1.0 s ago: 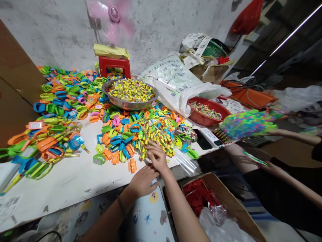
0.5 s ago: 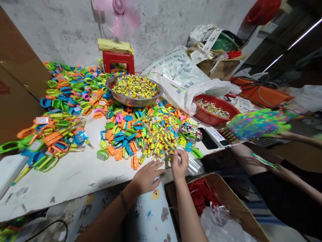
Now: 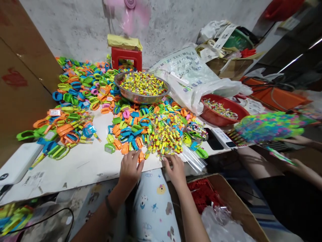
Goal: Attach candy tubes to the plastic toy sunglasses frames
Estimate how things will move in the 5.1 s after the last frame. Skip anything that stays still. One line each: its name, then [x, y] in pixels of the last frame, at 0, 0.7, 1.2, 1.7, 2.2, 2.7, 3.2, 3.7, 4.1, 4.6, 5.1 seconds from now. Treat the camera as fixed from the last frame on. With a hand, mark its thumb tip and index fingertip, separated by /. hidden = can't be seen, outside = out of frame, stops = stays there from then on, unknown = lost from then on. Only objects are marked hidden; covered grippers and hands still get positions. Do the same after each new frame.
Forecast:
orange plastic toy frame: [140, 157] [138, 160] [130, 163] [129, 166] [131, 168] [131, 168] [132, 169] [130, 173] [77, 150] hidden hidden
yellow candy tube: hidden [162, 159] [152, 163] [141, 167] [143, 167] [145, 167] [142, 169] [138, 176] [91, 147] hidden hidden
green plastic toy frame: [110, 148] [110, 148] [110, 148] [110, 148] [110, 148] [110, 148] [110, 148] [110, 148] [110, 148] [109, 145] [111, 167]
yellow candy tube: hidden hidden hidden hidden hidden hidden hidden hidden hidden [148, 163] [130, 180]
left hand: [142, 159]/[141, 150] [141, 164]/[138, 153] [135, 163]/[127, 156] [138, 169]/[131, 161] [139, 171]/[132, 160] [139, 172]/[132, 159] [139, 172]/[131, 155] [136, 173]/[132, 174] [84, 145]/[81, 151] [112, 147]/[110, 143] [114, 171]/[108, 176]
right hand: [164, 157]/[164, 157] [165, 161]/[166, 157] [154, 164]/[153, 159] [142, 167]/[139, 168] [143, 167]/[141, 168] [145, 168]/[143, 166] [141, 174]/[141, 173] [138, 174]/[139, 177] [149, 164]/[148, 162] [148, 167]/[149, 163] [130, 182]/[127, 178]

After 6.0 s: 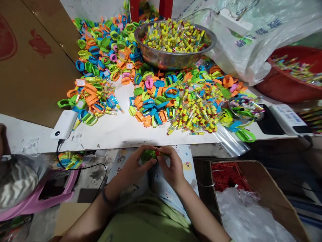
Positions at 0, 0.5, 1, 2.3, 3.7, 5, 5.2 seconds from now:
green plastic toy frame: [149, 155] [146, 158] [141, 159] hidden hidden hidden hidden
yellow candy tube: [158, 153] [156, 157] [153, 162] hidden hidden hidden hidden
orange plastic toy frame: [147, 122] [147, 122] [147, 122] [140, 124] [141, 152] [85, 97] [92, 106]
left hand: [155, 160]/[156, 150] [152, 163]/[152, 148] [149, 160]/[149, 152] [142, 128]/[140, 127] [147, 156]/[146, 147] [95, 101]/[84, 91] [118, 108]/[115, 99]
right hand: [160, 154]/[159, 152] [156, 158]/[154, 157] [151, 162]/[153, 165] [160, 149]/[157, 149] [153, 156]/[152, 154] [168, 137]/[168, 128] [167, 135]/[168, 128]

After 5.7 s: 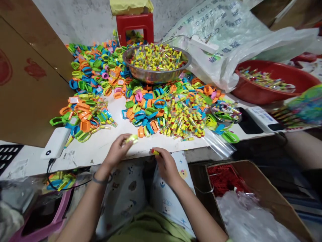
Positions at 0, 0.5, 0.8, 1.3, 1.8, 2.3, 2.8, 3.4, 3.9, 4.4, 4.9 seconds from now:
yellow-green plastic toy frame: [132, 139] [136, 160] [138, 164] [138, 166] [137, 165] [133, 167] hidden hidden [121, 129] stops
yellow candy tube: [155, 153] [143, 167] [151, 164] [147, 164] [145, 164] [144, 171] hidden hidden [112, 127] stops
orange plastic toy frame: [141, 132] [141, 132] [141, 132] [141, 132] [141, 132] [141, 132] [141, 132] [141, 132] [140, 137] [135, 146] [138, 147]
yellow candy tube: hidden hidden hidden hidden hidden hidden hidden hidden [157, 141] [156, 139] [152, 146]
left hand: [133, 141]/[132, 140] [137, 159]/[138, 152] [147, 169]/[144, 156] [147, 172]/[145, 159] [145, 171]/[143, 158] [139, 165]/[139, 158] [91, 119]/[77, 108] [126, 133]/[125, 122] [141, 137]/[140, 132] [139, 147]/[134, 138] [143, 149]/[137, 143]
right hand: [158, 155]/[154, 150] [149, 168]/[144, 164] [154, 166]/[152, 162] [153, 166]/[150, 163] [149, 167]/[147, 167] [143, 170]/[145, 169] [159, 151]/[162, 142] [160, 150]/[158, 144] [157, 153]/[154, 149] [153, 148]/[153, 139] [152, 148]/[151, 145]

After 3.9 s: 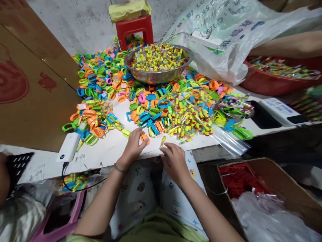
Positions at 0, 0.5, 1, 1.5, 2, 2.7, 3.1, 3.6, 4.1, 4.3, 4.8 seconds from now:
orange plastic toy frame: [145, 138] [141, 147] [143, 148] [145, 150] [143, 149] [149, 156] [149, 156] [150, 157] [151, 161] [150, 160] [126, 136]
yellow candy tube: [163, 142] [161, 140] [158, 147] [157, 151] [155, 152] [159, 155] [159, 155] [159, 156] [161, 161] [159, 162] [137, 136]
left hand: [147, 139]/[145, 134] [145, 149]/[139, 140] [149, 150]/[143, 144] [151, 154]/[144, 143] [149, 154]/[148, 146] [157, 160]/[156, 156] [157, 160]/[155, 157] [159, 160]/[155, 159] [159, 166]/[155, 163] [158, 166]/[159, 160] [132, 139]/[130, 133]
right hand: [163, 154]/[160, 150] [159, 148]/[158, 140] [158, 149]/[156, 146] [156, 152]/[154, 149] [157, 154]/[154, 151] [159, 156]/[157, 156] [160, 156]/[157, 155] [161, 156]/[159, 157] [160, 164]/[162, 165] [157, 164]/[161, 167] [179, 143]/[178, 142]

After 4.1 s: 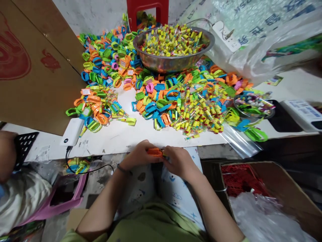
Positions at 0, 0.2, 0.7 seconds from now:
orange plastic toy frame: [154, 153] [153, 152] [131, 126]
yellow candy tube: [165, 154] [163, 155] [142, 126]
left hand: [162, 159]/[159, 155] [162, 159]/[163, 153] [136, 129]/[135, 123]
right hand: [163, 156]/[165, 157] [161, 156]/[164, 160] [186, 138]/[184, 136]

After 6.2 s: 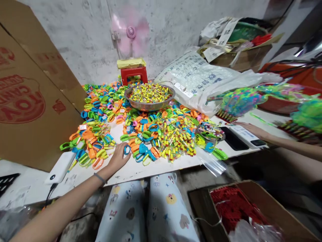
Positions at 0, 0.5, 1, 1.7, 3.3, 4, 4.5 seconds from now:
blue plastic toy frame: [127, 150] [126, 148] [123, 150] [140, 178] hidden [142, 183] [143, 183]
yellow candy tube: hidden hidden [99, 215] [153, 180] [151, 193] [153, 182] [154, 183]
left hand: [129, 151]/[129, 144] [130, 151]/[128, 141] [128, 154]/[122, 143] [145, 180]/[143, 172] unknown

